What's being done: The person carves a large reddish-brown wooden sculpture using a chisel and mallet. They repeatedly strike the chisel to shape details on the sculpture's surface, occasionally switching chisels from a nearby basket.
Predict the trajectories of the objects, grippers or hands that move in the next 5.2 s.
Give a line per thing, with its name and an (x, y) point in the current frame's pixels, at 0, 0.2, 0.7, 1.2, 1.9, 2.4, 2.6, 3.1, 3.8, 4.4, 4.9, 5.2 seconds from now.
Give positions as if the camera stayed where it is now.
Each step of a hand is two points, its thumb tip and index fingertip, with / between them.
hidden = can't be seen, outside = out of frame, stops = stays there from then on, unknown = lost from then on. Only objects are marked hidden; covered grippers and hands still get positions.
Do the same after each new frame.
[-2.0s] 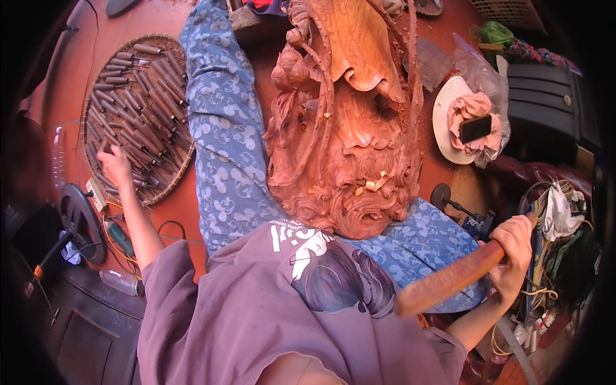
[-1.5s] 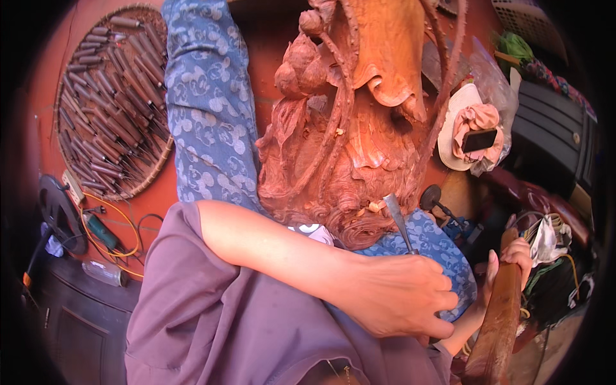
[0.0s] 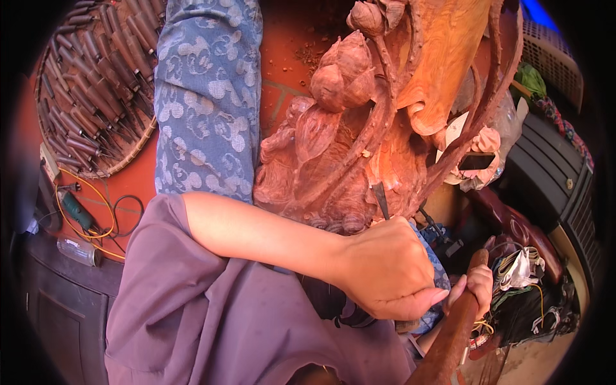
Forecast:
wooden club mallet: (460, 322) (457, 322) (442, 310) (430, 290) (426, 312) (418, 283) (413, 297) (439, 312) (434, 322) (424, 301) (437, 314) (439, 312)
steel chisel with wooden handle: (384, 207) (383, 204) (381, 199) (377, 194) (379, 186) (372, 182) (373, 182) (388, 216) (380, 201) (376, 196) (378, 193) (376, 188)
left hand: (422, 298)/(395, 287) (419, 290)/(392, 280) (417, 280)/(390, 271) (413, 273)/(386, 264) (414, 268)/(386, 255) (415, 259)/(388, 251) (414, 258)/(391, 253) (411, 306)/(391, 293) (424, 282)/(388, 274) (418, 276)/(385, 267) (417, 271)/(383, 262) (412, 263)/(383, 256)
right hand: (464, 270)/(472, 284) (462, 273)/(469, 286) (461, 269)/(466, 280) (455, 263)/(465, 271) (435, 268)/(440, 277) (432, 259)/(440, 268) (430, 258)/(438, 268) (432, 262)/(447, 272) (442, 267)/(452, 278) (448, 267)/(452, 277) (445, 267)/(451, 280) (445, 261)/(452, 274)

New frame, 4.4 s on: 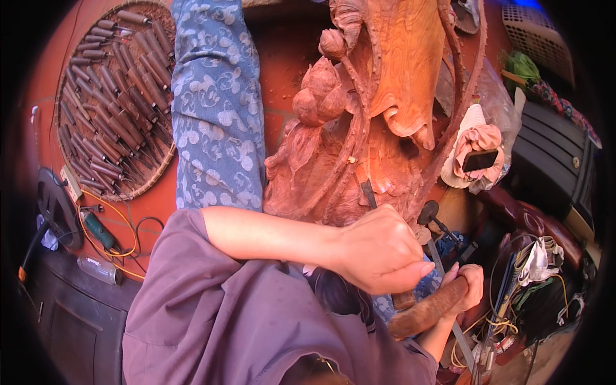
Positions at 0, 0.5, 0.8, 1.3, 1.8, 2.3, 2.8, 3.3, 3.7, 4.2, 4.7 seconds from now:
wooden club mallet: (435, 304) (449, 317) (451, 314) (452, 315) (439, 311) (457, 306) (435, 325) (428, 326) (429, 324) (408, 292) (418, 336)
steel chisel with wooden handle: (372, 199) (374, 197) (371, 193) (371, 193) (369, 190) (380, 219) (377, 204) (374, 199) (375, 197) (371, 192) (375, 189)
left hand: (419, 272)/(386, 266) (417, 268)/(384, 262) (412, 260)/(383, 255) (414, 261)/(390, 258) (413, 257)/(392, 256) (405, 312)/(388, 300) (406, 289)/(387, 282) (406, 277)/(379, 267) (410, 274)/(380, 262) (410, 265)/(382, 254) (412, 258)/(383, 248)
right hand: (457, 268)/(461, 277) (454, 269)/(460, 281) (453, 263)/(460, 274) (447, 261)/(457, 270) (445, 260)/(454, 269) (452, 256)/(466, 264) (447, 272)/(461, 282) (445, 283)/(452, 297) (428, 293)/(437, 300) (414, 285)/(422, 291) (406, 282)/(415, 293)

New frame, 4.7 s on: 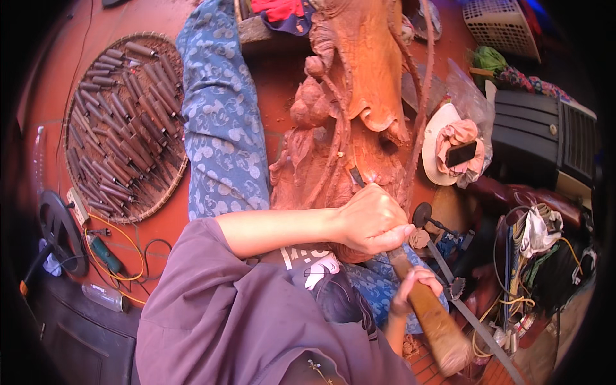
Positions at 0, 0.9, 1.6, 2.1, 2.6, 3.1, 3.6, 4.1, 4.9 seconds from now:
wooden club mallet: (433, 316) (437, 300) (447, 311) (467, 298) (475, 280) (461, 286) (456, 290) (446, 279) (436, 262)
steel chisel with wooden handle: (359, 179) (354, 176) (361, 180) (363, 199) (363, 193) (361, 188) (360, 186) (355, 181) (351, 176)
left hand: (404, 231)/(377, 230) (403, 224)/(379, 224) (414, 243)/(390, 240) (411, 268)/(385, 262) (418, 254)/(389, 253) (414, 244)/(384, 243) (410, 239)/(381, 239) (405, 232)/(377, 233) (403, 225)/(378, 228)
right hand: (409, 267)/(420, 275) (404, 259)/(415, 266) (418, 260)/(431, 265) (451, 257)/(470, 258) (461, 233)/(475, 235) (451, 236)/(462, 239) (448, 241)/(460, 245) (451, 235)/(460, 240) (451, 232)/(461, 237)

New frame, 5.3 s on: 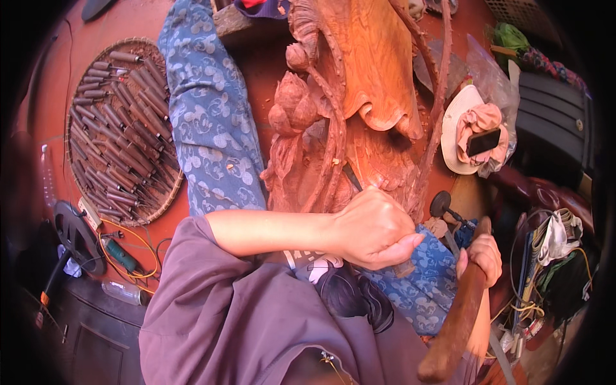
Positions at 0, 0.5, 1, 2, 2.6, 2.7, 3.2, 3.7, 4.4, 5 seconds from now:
wooden club mallet: (464, 303) (460, 294) (442, 297) (458, 313) (456, 309) (439, 263) (434, 261) (446, 295) (461, 302) (446, 293)
steel chisel with wooden handle: (354, 183) (367, 200) (362, 187) (358, 180) (354, 175) (385, 262) (371, 231) (357, 201) (357, 192) (354, 183)
left hand: (411, 238)/(383, 239) (411, 278)/(389, 271) (411, 259)/(380, 253) (408, 250)/(376, 245) (403, 237)/(374, 234) (399, 233)/(370, 231) (393, 235)/(368, 233) (399, 284)/(376, 274) (395, 269)/(379, 267) (396, 253)/(371, 250)
right hand: (465, 241)/(475, 248) (469, 240)/(481, 249) (456, 249)/(472, 255) (463, 248)/(473, 258) (461, 240)/(471, 248) (465, 236)/(474, 243) (463, 235)/(473, 240) (464, 237)/(477, 242) (463, 246)/(477, 252) (464, 237)/(476, 246)

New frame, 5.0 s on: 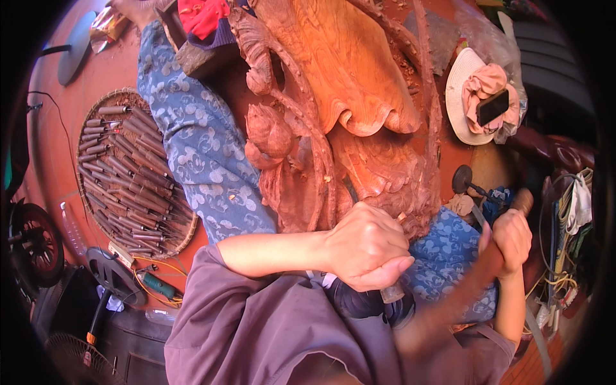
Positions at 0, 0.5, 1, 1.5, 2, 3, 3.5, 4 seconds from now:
wooden club mallet: (467, 289) (484, 298) (482, 299) (469, 282) (472, 290) (460, 275) (485, 286) (481, 290)
left hand: (404, 262)/(380, 260) (402, 256)/(380, 255) (401, 250)/(374, 250) (411, 292)/(391, 281) (411, 271)/(398, 269) (400, 253)/(391, 254) (405, 256)/(395, 256) (409, 276)/(398, 272)

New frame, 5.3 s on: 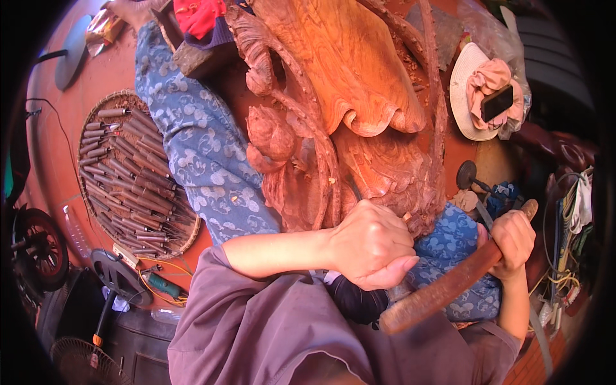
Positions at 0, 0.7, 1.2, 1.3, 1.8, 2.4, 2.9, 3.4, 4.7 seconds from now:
wooden club mallet: (460, 277) (480, 293) (466, 288) (465, 287) (473, 289) (464, 281) (465, 271) (478, 285) (463, 275)
steel chisel with wooden handle: (357, 193) (354, 188) (360, 201) (361, 200) (359, 195) (356, 191) (358, 194) (365, 212) (354, 192)
left hand: (404, 263)/(387, 261) (396, 253)/(383, 254) (410, 283)/(391, 272) (409, 277)/(391, 270) (414, 264)/(404, 263) (403, 256)/(391, 260) (404, 257)/(389, 259) (413, 297)/(397, 287) (396, 262)/(384, 261)
right hand: (483, 224)/(495, 233) (482, 229)/(495, 240) (483, 226)/(497, 234) (481, 228)/(495, 236) (479, 226)/(496, 230) (485, 222)/(499, 227) (491, 214)/(501, 224) (487, 220)/(502, 224) (489, 220)/(499, 232)

